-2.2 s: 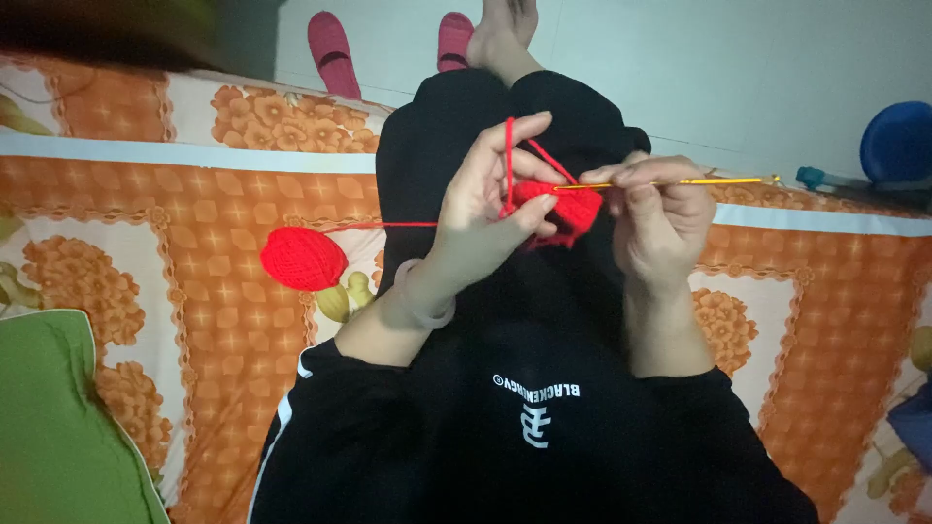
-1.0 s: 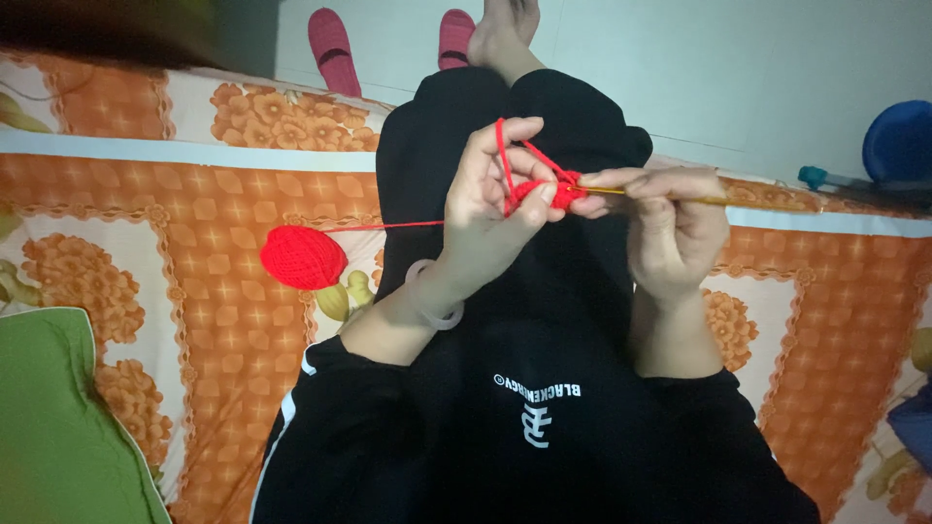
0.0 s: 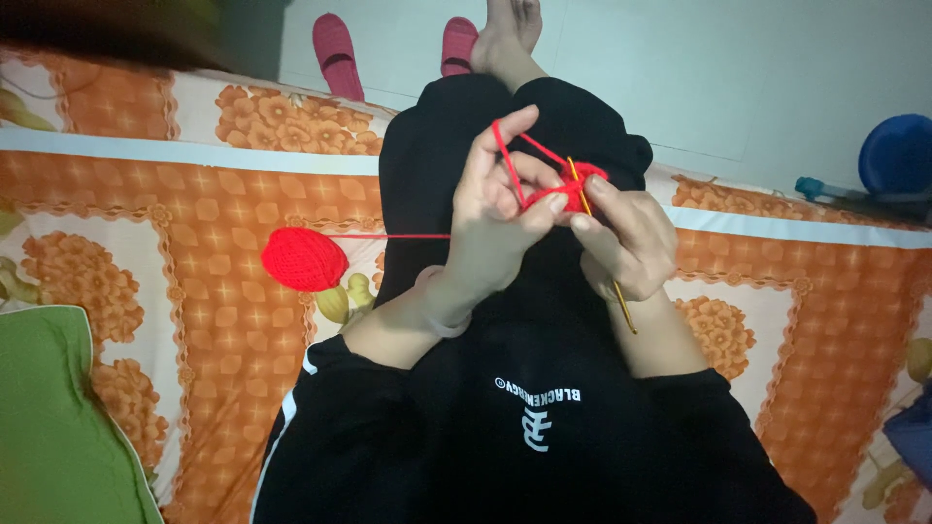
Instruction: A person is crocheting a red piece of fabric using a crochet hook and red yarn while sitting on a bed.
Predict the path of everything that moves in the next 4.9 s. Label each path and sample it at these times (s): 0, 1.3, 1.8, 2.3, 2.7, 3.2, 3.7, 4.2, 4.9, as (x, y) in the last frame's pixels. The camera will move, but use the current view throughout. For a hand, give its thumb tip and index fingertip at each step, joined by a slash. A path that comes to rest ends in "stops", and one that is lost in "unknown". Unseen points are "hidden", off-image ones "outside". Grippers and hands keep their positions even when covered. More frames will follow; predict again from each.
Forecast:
gold crochet hook: (601, 245) (664, 188) (715, 230) (720, 225) (686, 197) (677, 207) (675, 220) (620, 245) (655, 242)
red crocheted piece: (565, 189) (561, 202) (597, 241) (591, 228) (584, 216) (592, 210) (591, 216) (574, 222) (569, 224)
left hand: (560, 196)/(525, 115) (573, 208)/(554, 129) (572, 216)/(573, 119) (583, 227)/(561, 118) (578, 204)/(539, 93) (585, 211)/(551, 104) (581, 208)/(551, 109) (573, 201)/(523, 115) (584, 219)/(543, 95)
right hand: (576, 220)/(565, 219) (645, 185)/(624, 187) (682, 233)/(667, 225) (684, 222)/(673, 217) (660, 191)/(648, 191) (653, 195)/(642, 193) (654, 211)/(643, 203) (593, 227)/(601, 214) (630, 228)/(623, 223)

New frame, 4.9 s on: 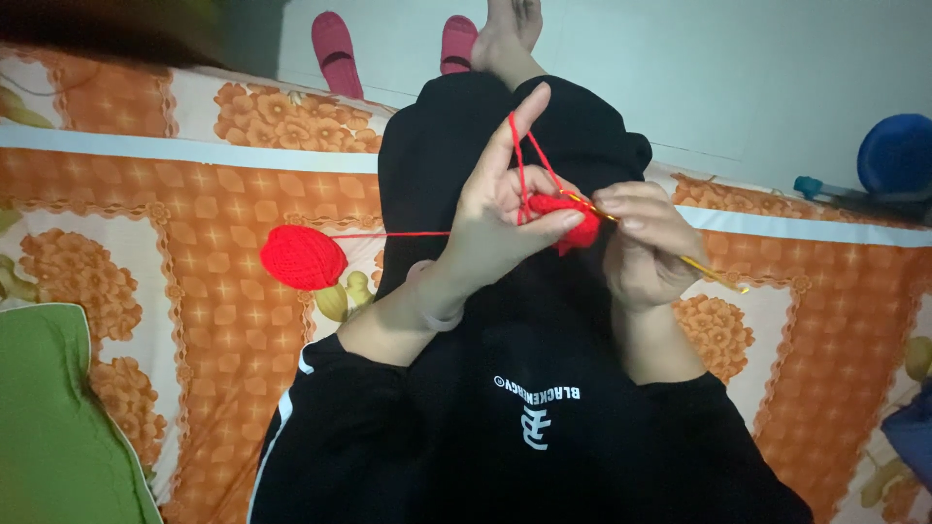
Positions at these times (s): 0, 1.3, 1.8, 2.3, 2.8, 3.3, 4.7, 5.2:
gold crochet hook: (654, 242) (655, 194) (660, 190) (681, 176) (663, 176) (659, 177) (626, 177) (642, 177)
red crocheted piece: (568, 223) (551, 197) (565, 206) (565, 184) (571, 190) (575, 188) (572, 205) (562, 205)
left hand: (583, 218)/(542, 95) (573, 200)/(555, 109) (581, 212)/(559, 120) (560, 186)/(558, 135) (581, 202)/(559, 126) (545, 177)/(551, 121) (574, 206)/(556, 98) (574, 208)/(561, 102)
right hand: (628, 228)/(622, 222) (636, 195)/(626, 189) (638, 188)/(624, 188) (667, 172)/(651, 179) (652, 178)/(629, 178) (645, 181)/(627, 177) (632, 181)/(617, 174) (641, 182)/(623, 182)

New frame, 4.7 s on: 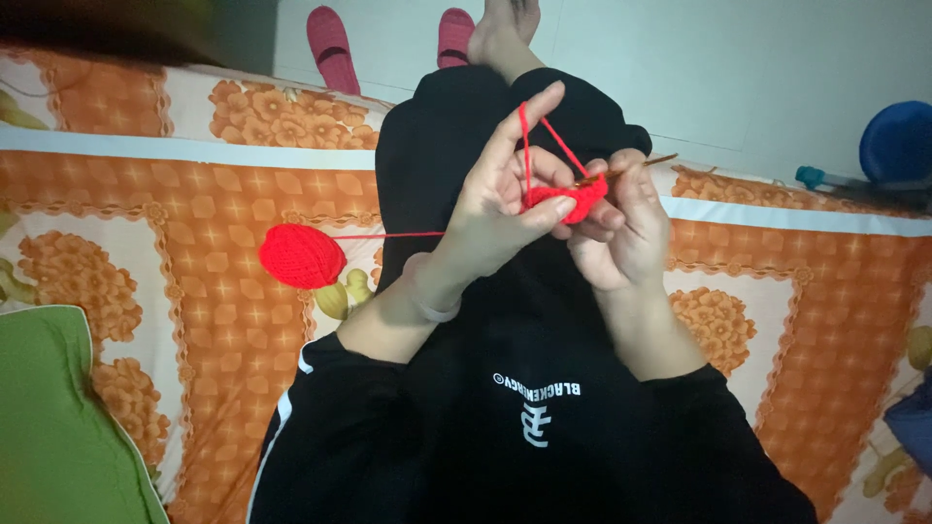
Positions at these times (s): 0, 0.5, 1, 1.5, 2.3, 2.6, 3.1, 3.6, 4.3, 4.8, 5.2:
gold crochet hook: (626, 170) (641, 170) (657, 183) (653, 188) (685, 177) (691, 199) (674, 237) (695, 185) (680, 176) (690, 168) (682, 145)
red crocheted piece: (571, 199) (561, 200) (564, 213) (564, 215) (556, 213) (554, 210) (553, 205) (580, 213) (576, 211) (584, 203) (603, 197)
left hand: (573, 201)/(553, 91) (573, 203)/(558, 95) (563, 210)/(568, 124) (559, 207)/(562, 123) (552, 205)/(559, 132) (558, 205)/(554, 132) (562, 200)/(554, 135) (567, 209)/(566, 156) (559, 191)/(562, 110) (576, 191)/(567, 169) (544, 189)/(568, 107)
right hand: (632, 175)/(616, 167) (640, 175)/(622, 176) (631, 185)/(612, 188) (614, 195)/(606, 191) (632, 182)/(627, 185) (634, 194)/(619, 199) (612, 204)/(604, 207) (647, 180)/(643, 185) (635, 180)/(630, 180) (657, 174)/(645, 179) (660, 152)/(655, 153)

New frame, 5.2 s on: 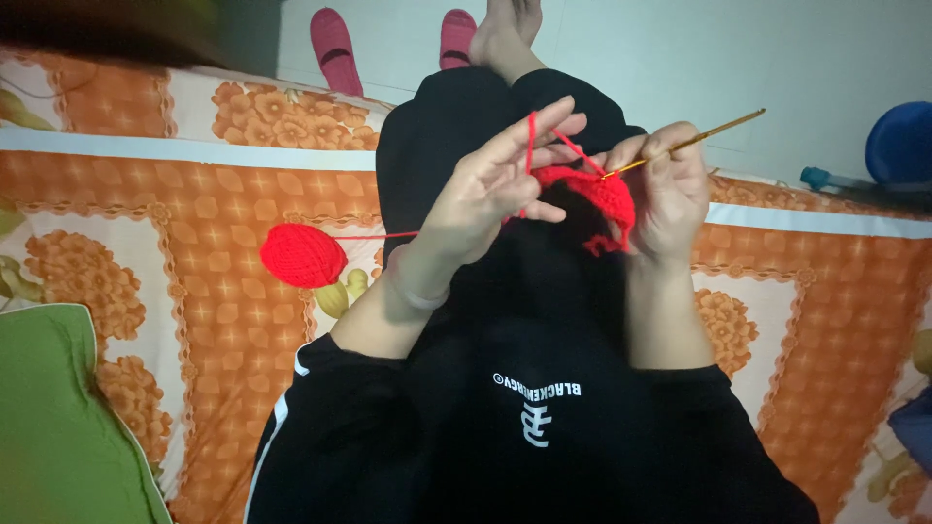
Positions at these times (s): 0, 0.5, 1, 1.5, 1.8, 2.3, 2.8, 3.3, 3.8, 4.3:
gold crochet hook: (681, 144) (681, 147) (705, 167) (659, 163) (650, 160) (661, 161) (680, 174) (697, 218) (662, 245) (674, 95)
red crocheted piece: (601, 196) (618, 220) (600, 205) (572, 203) (583, 201) (589, 208) (588, 217) (585, 219) (578, 208) (580, 152)
left hand: (541, 188)/(566, 106) (558, 182)/(546, 155) (586, 205)/(581, 129) (587, 200)/(584, 133) (574, 203)/(578, 132) (572, 206)/(574, 128) (559, 207)/(561, 138) (556, 208)/(554, 144) (550, 192)/(544, 125) (558, 148)/(546, 63)
right hand: (659, 152)/(654, 153) (658, 167)/(655, 168) (659, 169)/(654, 172) (620, 175)/(611, 176) (622, 164)/(615, 167) (635, 164)/(630, 167) (637, 172)/(635, 182) (628, 190)/(625, 203) (601, 211)/(595, 211) (630, 107)/(619, 111)

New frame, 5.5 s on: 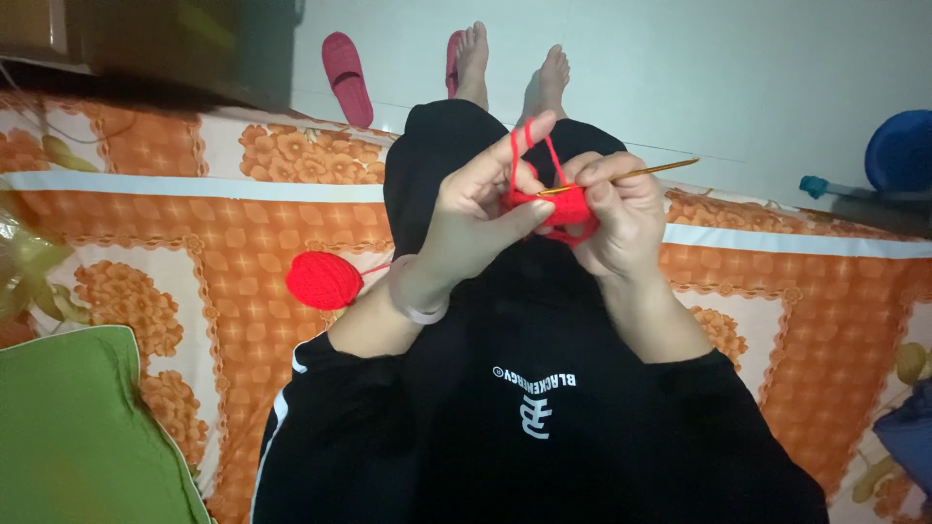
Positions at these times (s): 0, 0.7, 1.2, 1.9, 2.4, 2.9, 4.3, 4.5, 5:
gold crochet hook: (617, 176) (666, 171) (667, 223) (646, 255) (620, 264) (588, 241) (685, 251) (697, 219) (651, 239)
red crocheted piece: (562, 208) (566, 221) (556, 218) (552, 213) (548, 213) (546, 197) (568, 223) (569, 228) (568, 219)
left hand: (555, 205)/(545, 120) (542, 211)/(541, 133) (535, 200)/(533, 135) (546, 202)/(537, 160) (542, 208)/(516, 131) (550, 200)/(519, 129) (555, 204)/(559, 140) (559, 211)/(567, 146) (551, 201)/(551, 139)
right hand: (592, 182)/(587, 180) (614, 180)/(607, 185) (597, 203)/(587, 203) (586, 212)/(572, 215) (579, 237)/(563, 232) (559, 197)/(558, 209) (628, 209)/(609, 224) (632, 199)/(622, 213) (617, 205)/(597, 226)

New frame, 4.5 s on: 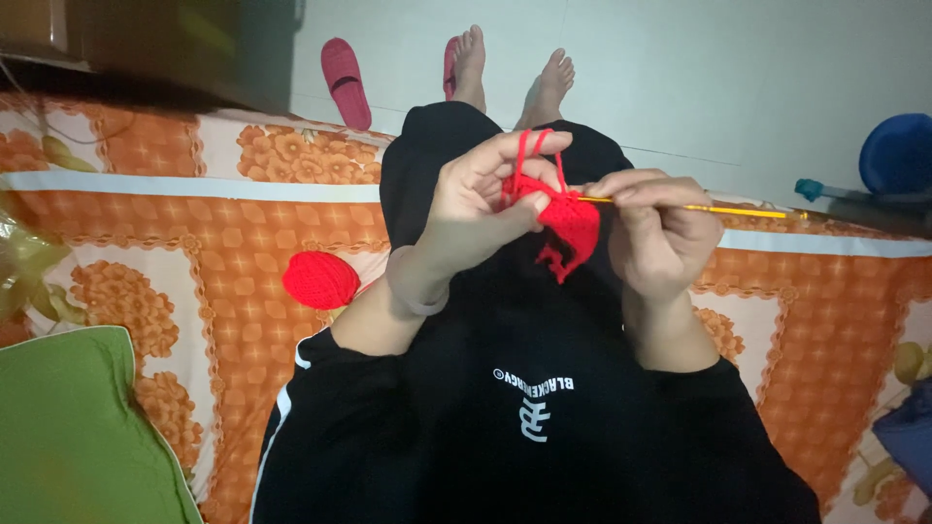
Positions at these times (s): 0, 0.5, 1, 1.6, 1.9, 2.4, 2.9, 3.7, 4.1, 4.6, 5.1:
gold crochet hook: (690, 207) (646, 227) (649, 162) (651, 186) (648, 161) (608, 163) (627, 166) (667, 184) (683, 204) (684, 226) (668, 253)
red crocheted piece: (565, 218) (563, 209) (573, 210) (569, 209) (572, 207) (573, 195) (576, 196) (577, 210) (575, 215) (574, 222) (573, 227)
left hand: (554, 200)/(561, 136) (547, 191)/(545, 130) (561, 201)/(559, 131) (554, 197)/(549, 127) (559, 202)/(555, 132) (562, 198)/(563, 135) (557, 197)/(556, 137) (561, 202)/(561, 146) (567, 210)/(561, 157) stops
right hand: (626, 189)/(616, 202) (611, 194)/(592, 215) (617, 168)/(612, 172) (592, 187)/(594, 186) (610, 169)/(609, 176) (607, 168)/(594, 163) (618, 167)/(605, 163) (634, 183)/(631, 183) (643, 196)/(638, 198) (636, 207)/(628, 215) (627, 225)/(618, 234)

